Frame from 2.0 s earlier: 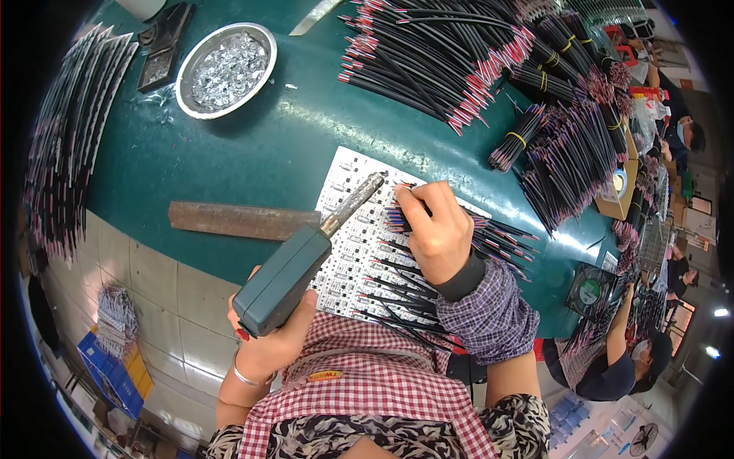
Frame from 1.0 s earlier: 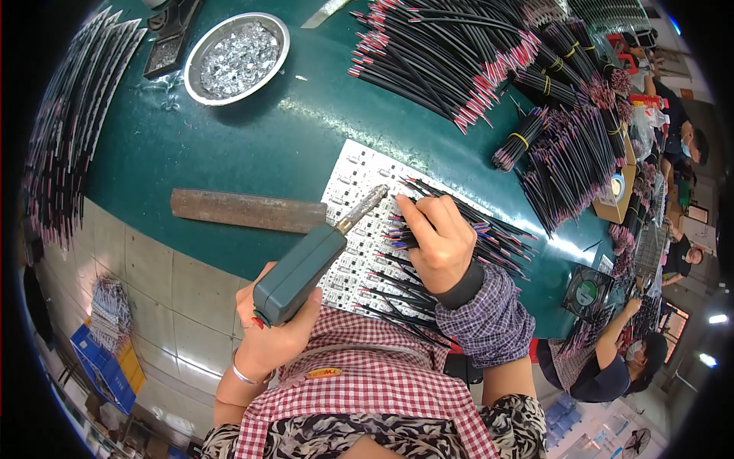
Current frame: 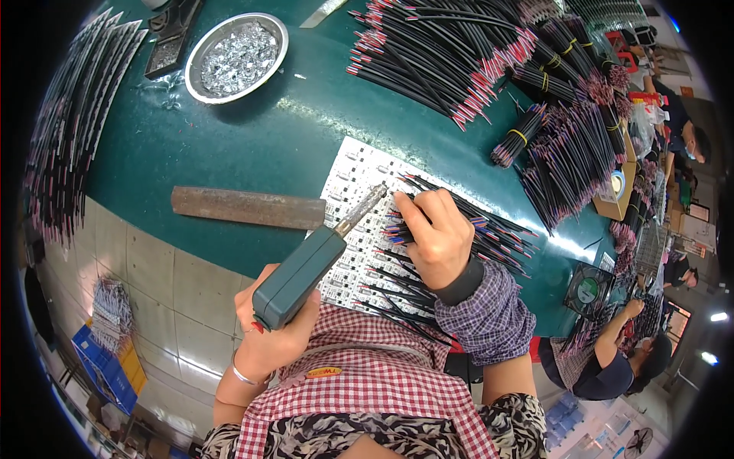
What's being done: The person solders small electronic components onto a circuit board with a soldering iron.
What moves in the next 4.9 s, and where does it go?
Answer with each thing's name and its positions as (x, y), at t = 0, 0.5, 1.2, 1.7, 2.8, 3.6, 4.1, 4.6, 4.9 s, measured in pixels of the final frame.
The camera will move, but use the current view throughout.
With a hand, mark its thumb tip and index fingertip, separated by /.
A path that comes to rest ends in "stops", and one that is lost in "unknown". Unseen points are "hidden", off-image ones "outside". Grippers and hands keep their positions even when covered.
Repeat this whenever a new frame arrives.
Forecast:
green soldering gun: (307, 266) (311, 266) hidden hidden hidden hidden (239, 199) (282, 257) (302, 261)
handful of black wires: (440, 236) (435, 238) (431, 210) (417, 181) (424, 175) (423, 172) (432, 198) (445, 235) (442, 236)
left hand: (313, 295)/(311, 279) (314, 292)/(309, 284) (285, 244)/(257, 213) (275, 220)/(240, 184) (269, 195)/(233, 165) (272, 188)/(235, 167) (275, 217)/(255, 189) (303, 291)/(283, 274) (315, 289)/(305, 279)
right hand: (421, 233)/(403, 192) (406, 227)/(398, 197) (364, 204)/(374, 194) (348, 177)/(356, 164) (349, 163)/(361, 156) (352, 159)/(363, 154) (368, 184)/(372, 178) (412, 222)/(396, 196) (413, 223)/(401, 197)

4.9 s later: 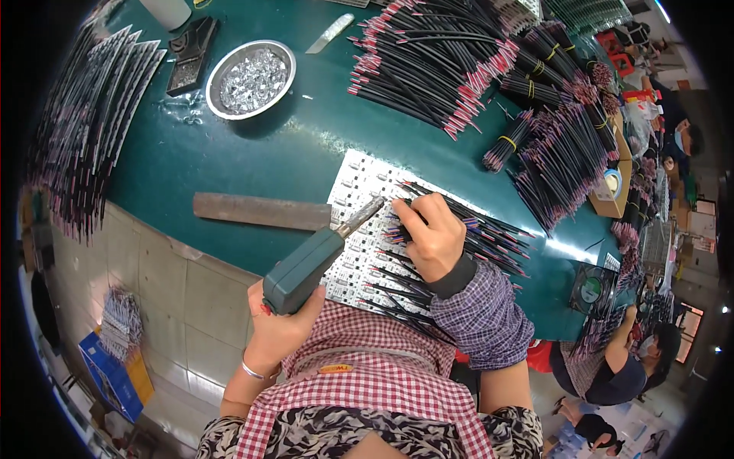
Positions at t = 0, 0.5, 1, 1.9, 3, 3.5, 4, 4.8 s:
green soldering gun: (310, 262) (315, 261) (310, 258) (269, 241) (229, 215) (266, 269) (296, 278) (305, 289)
handful of black wires: (439, 238) (436, 240) (435, 242) hidden hidden (450, 248) (433, 249) (428, 251)
left hand: (322, 287)/(312, 278) (323, 288)/(317, 278) (322, 285)/(313, 273) (292, 267)/(278, 243) (263, 225)/(254, 213) (289, 296)/(273, 270) (310, 299)/(302, 286) (311, 306)/(307, 295)
right hand: (412, 227)/(399, 203) (406, 228)/(400, 205) (413, 232)/(396, 202) (398, 225)/(402, 208) (536, 241)/(570, 202) (419, 236)/(407, 195) (411, 245)/(394, 219) (405, 243)/(393, 222)

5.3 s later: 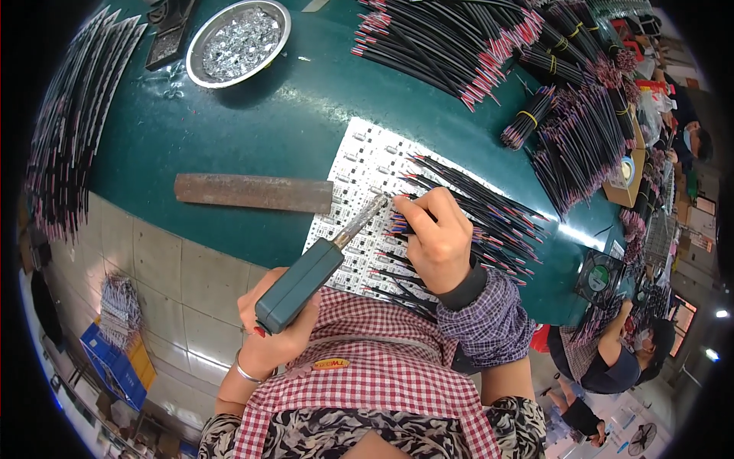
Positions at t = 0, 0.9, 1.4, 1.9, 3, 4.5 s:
green soldering gun: (307, 277) (279, 283) (293, 286) (305, 290) (306, 294) (299, 306)
handful of black wires: (442, 232) (447, 251) (434, 251) (432, 251) (432, 250) (421, 272)
left hand: (312, 298)/(308, 282) (302, 303)/(294, 290) (306, 305)/(300, 289) (308, 308)/(304, 295) (308, 314)/(304, 300) (305, 323)/(299, 309)
right hand: (420, 225)/(403, 197) (419, 239)/(406, 192) (411, 243)/(394, 215) (409, 243)/(394, 217) (406, 237)/(395, 216) (405, 262)/(387, 234)

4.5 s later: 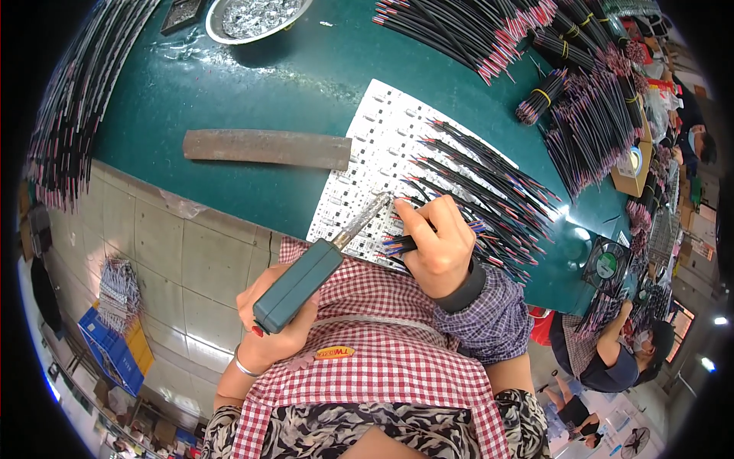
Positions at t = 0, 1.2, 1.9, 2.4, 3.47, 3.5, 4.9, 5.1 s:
green soldering gun: (306, 277) (309, 282) (268, 282) (285, 287) (294, 294) (295, 294) (224, 307) (237, 306)
handful of black wires: (436, 243) (439, 237) (453, 249) (437, 258) (429, 254) (429, 254) (441, 256) (439, 261)
left hand: (311, 295)/(306, 280) (310, 298)/(308, 286) (298, 309)/(282, 278) (301, 307)/(293, 289) (304, 309)/(300, 296) (303, 310)/(299, 296) (264, 315)/(247, 287) (277, 315)/(253, 292)
right hand: (418, 234)/(402, 201) (421, 229)/(405, 201) (426, 235)/(412, 198) (420, 247)/(399, 212) (413, 251)/(398, 214) (412, 251)/(398, 214) (426, 243)/(405, 206) (424, 252)/(406, 214)

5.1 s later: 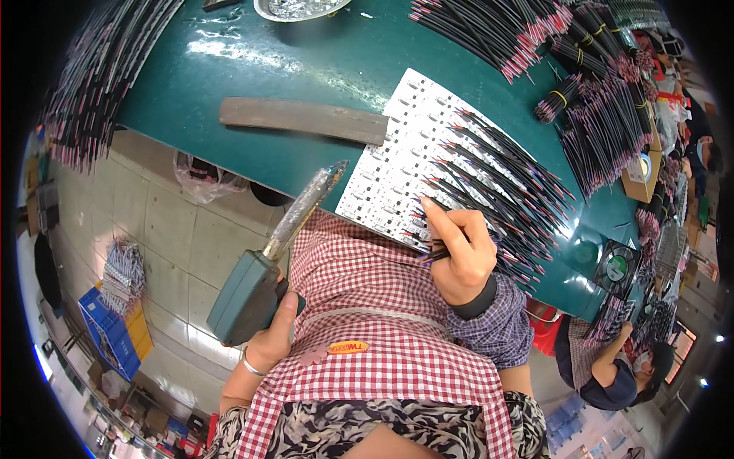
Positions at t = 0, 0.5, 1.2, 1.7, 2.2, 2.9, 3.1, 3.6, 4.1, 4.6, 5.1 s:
green soldering gun: (250, 285) (257, 281) (260, 276) (268, 271) (272, 270) (305, 292) (308, 292) (315, 291) (304, 294) (314, 293) (287, 299)
handful of black wires: (459, 249) (448, 251) (446, 250) (446, 255) (446, 257) (441, 259) (441, 259) (440, 258) (441, 256) (441, 253) (446, 255)
left hand: (290, 298)/(267, 271) (292, 297)/(273, 269) (295, 294)/(277, 265) (299, 292)/(283, 263) (304, 291)/(290, 263) (316, 306)/(311, 290) (317, 305)/(315, 291) (321, 304)/(319, 292) (316, 306)/(312, 292) (321, 306)/(318, 296) (307, 313)/(301, 295)
right hand: (443, 242)/(429, 199) (439, 240)/(422, 206) (433, 242)/(421, 210) (431, 247)/(418, 211) (430, 251)/(417, 214) (428, 254)/(416, 217) (426, 255)/(414, 217) (428, 253)/(417, 216) (429, 252)/(417, 215) (434, 251)/(415, 217) (431, 243)/(416, 221)

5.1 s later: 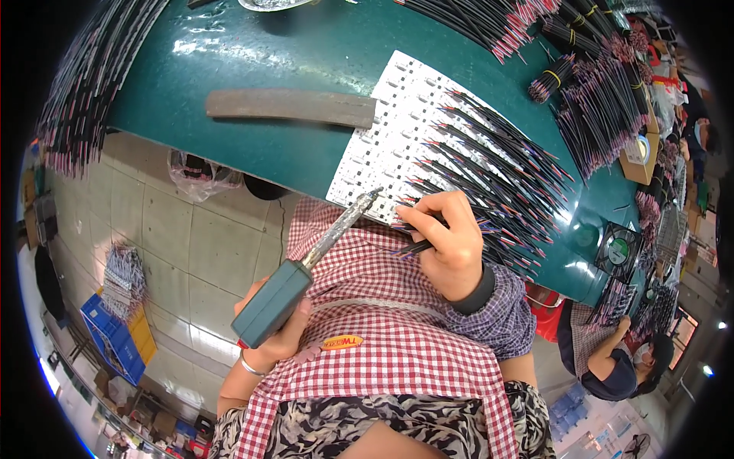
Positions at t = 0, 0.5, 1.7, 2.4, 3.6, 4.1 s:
green soldering gun: (281, 294) (286, 291) (306, 290) (307, 292) (281, 312) (310, 307)
handful of black wires: (440, 241) (442, 259) (430, 255) (429, 248) (440, 258) (440, 253)
left hand: (302, 307)/(294, 288) (302, 309)/(296, 294) (314, 303)/(309, 291) (314, 307)/(308, 293) (301, 322)/(294, 306) (322, 317)/(316, 302)
right hand: (424, 230)/(407, 207) (423, 242)/(406, 210) (409, 244)/(401, 214) (421, 239)/(405, 217) stops

